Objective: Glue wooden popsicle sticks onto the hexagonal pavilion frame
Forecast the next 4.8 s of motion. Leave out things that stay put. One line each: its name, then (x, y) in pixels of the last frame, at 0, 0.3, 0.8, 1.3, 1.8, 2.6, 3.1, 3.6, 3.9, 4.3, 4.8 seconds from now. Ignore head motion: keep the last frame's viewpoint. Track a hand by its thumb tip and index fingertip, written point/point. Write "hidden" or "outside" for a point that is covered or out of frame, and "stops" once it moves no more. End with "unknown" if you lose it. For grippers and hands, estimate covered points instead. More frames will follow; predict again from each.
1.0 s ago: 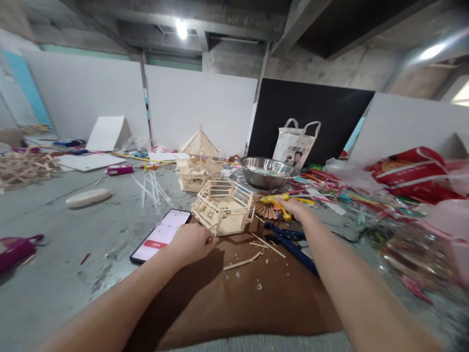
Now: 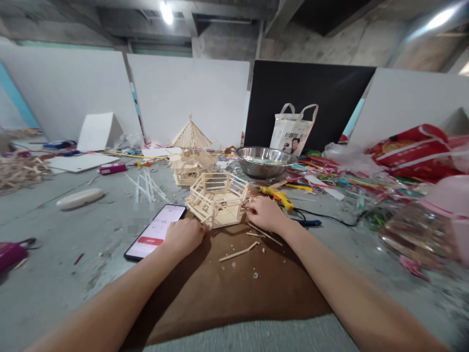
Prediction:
wooden pavilion model with pointed roof: (191, 153) (191, 153) (191, 153) (191, 153) (191, 153) (194, 153) (195, 154) (190, 153) (182, 153) stops
left hand: (207, 225)/(196, 234) (206, 226)/(196, 234) (195, 227)/(188, 232) (173, 179)/(172, 180) (179, 176)/(180, 176) (184, 187)/(187, 186) (185, 189)/(188, 184) (189, 190)/(188, 183) (189, 188)/(187, 183) (177, 190)/(182, 189) (166, 194)/(166, 191)
right hand: (251, 212)/(246, 212) (248, 214)/(242, 212) (247, 210)/(244, 211) (251, 201)/(253, 208) stops

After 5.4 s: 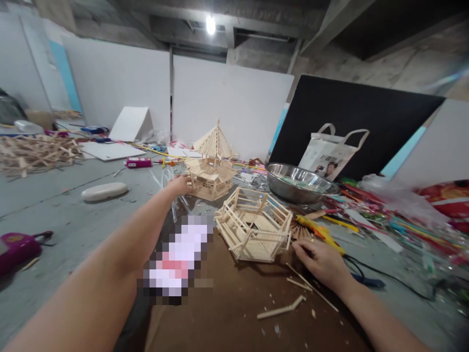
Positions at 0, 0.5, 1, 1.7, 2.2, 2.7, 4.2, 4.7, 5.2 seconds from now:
left hand: (194, 190)/(193, 181) (199, 196)/(195, 193) (200, 198)/(198, 192) (196, 206)/(194, 205) (228, 268)/(232, 265) (240, 277)/(236, 252) (225, 249)/(244, 225) (223, 246)/(244, 225) (227, 240)/(235, 223)
right hand: (295, 244)/(293, 251) (293, 246)/(292, 253) (294, 248)/(292, 253) (294, 237)/(294, 238) (291, 259)/(287, 263) (289, 259)/(286, 246) (292, 259)/(285, 232) (289, 260)/(284, 231) (295, 259)/(291, 232)

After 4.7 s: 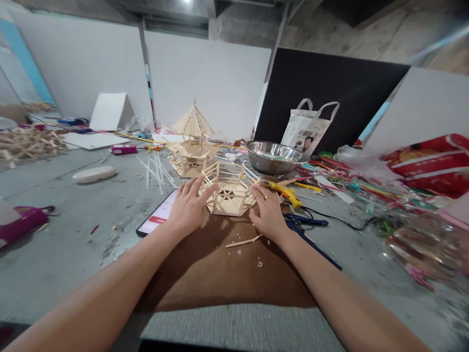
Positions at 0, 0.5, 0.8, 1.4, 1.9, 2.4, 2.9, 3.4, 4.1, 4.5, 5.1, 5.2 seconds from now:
thin wooden stick: (270, 226) (270, 226) (270, 226) (270, 226) (270, 226) (270, 226) (270, 226) (263, 218) (246, 221) stops
left hand: (200, 202)/(216, 185) (201, 195)/(208, 183) (191, 186)/(190, 188) (211, 210)/(209, 213) (225, 234)/(225, 234) (235, 238)/(231, 239) (238, 247)/(237, 247) (234, 234)/(233, 236) (237, 224)/(234, 223) (236, 227)/(234, 231) stops
right hand: (253, 208)/(249, 188) (257, 207)/(254, 188) (259, 206)/(255, 191) (264, 214)/(263, 216) (266, 237)/(265, 238) (270, 219)/(267, 221) (276, 231)/(277, 233) (273, 226)/(274, 228) (259, 222)/(255, 223) (254, 225)/(250, 225) stops

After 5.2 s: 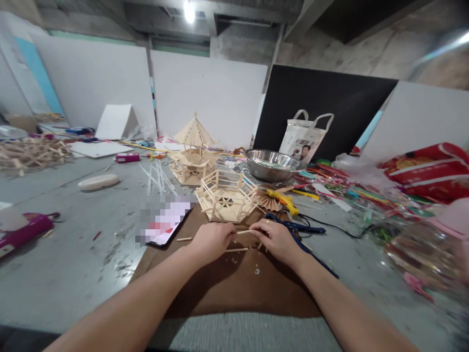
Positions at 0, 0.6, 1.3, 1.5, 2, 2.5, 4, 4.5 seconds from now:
thin wooden stick: (244, 232) (244, 229) (235, 193) (234, 193) (231, 193) stops
left hand: (233, 234)/(233, 237) (234, 232)/(231, 235) (210, 206)/(213, 191) stops
right hand: (252, 231)/(250, 232) (254, 227)/(251, 228) (254, 198)/(251, 197) (251, 198)/(249, 198) (246, 196)/(244, 195) stops

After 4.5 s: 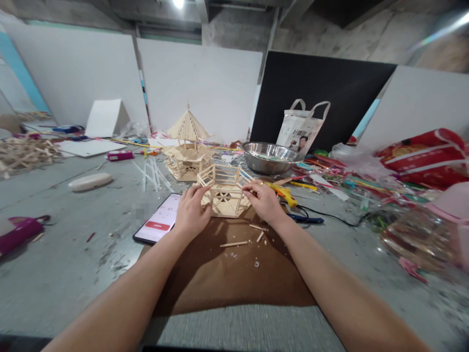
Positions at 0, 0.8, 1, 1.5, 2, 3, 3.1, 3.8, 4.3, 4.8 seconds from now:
blue cutting pliers: (299, 219) (299, 219) (299, 219) (299, 219) (281, 218) (292, 218) (293, 218) (295, 199) (319, 177) (320, 177)
thin wooden stick: (226, 188) (227, 187) (227, 187) (246, 213) (240, 231) (240, 230) (239, 228) (239, 227) (238, 218) (235, 221)
left hand: (206, 204)/(210, 188) (206, 204)/(210, 187) (206, 203)/(210, 187) (226, 218)/(224, 221) (222, 229)/(219, 233) (221, 228)/(223, 232) (222, 228)/(224, 231) (223, 225)/(222, 229) (225, 218)/(222, 222) (221, 220)/(219, 225)
right hand: (245, 192)/(241, 190) (245, 192)/(241, 191) (246, 190)/(241, 189) (263, 207)/(259, 208) (278, 223)/(280, 223) (302, 228)/(303, 226) (304, 226)/(305, 224) (296, 206)/(302, 186) (313, 193)/(311, 191) (325, 186)/(299, 179)

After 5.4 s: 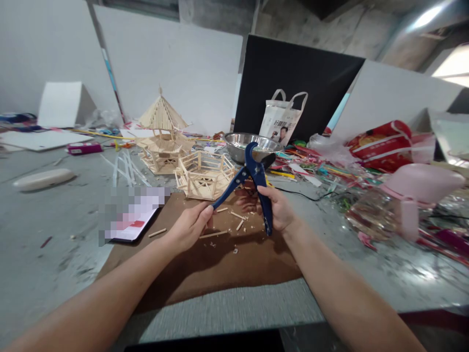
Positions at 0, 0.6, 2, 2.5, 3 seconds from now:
blue cutting pliers: (254, 174) (266, 175) (256, 197) (253, 202) (256, 213)
thin wooden stick: (221, 210) (220, 210) (218, 211) (215, 214) (212, 215)
left hand: (212, 206)/(214, 220) (213, 213)/(210, 212) (208, 213)/(204, 210) (201, 213)/(201, 216) (199, 216)/(199, 217)
right hand: (258, 188)/(243, 184) (253, 195)/(245, 188) (258, 210)/(258, 201) (255, 214)/(256, 199) (256, 204)/(257, 196)

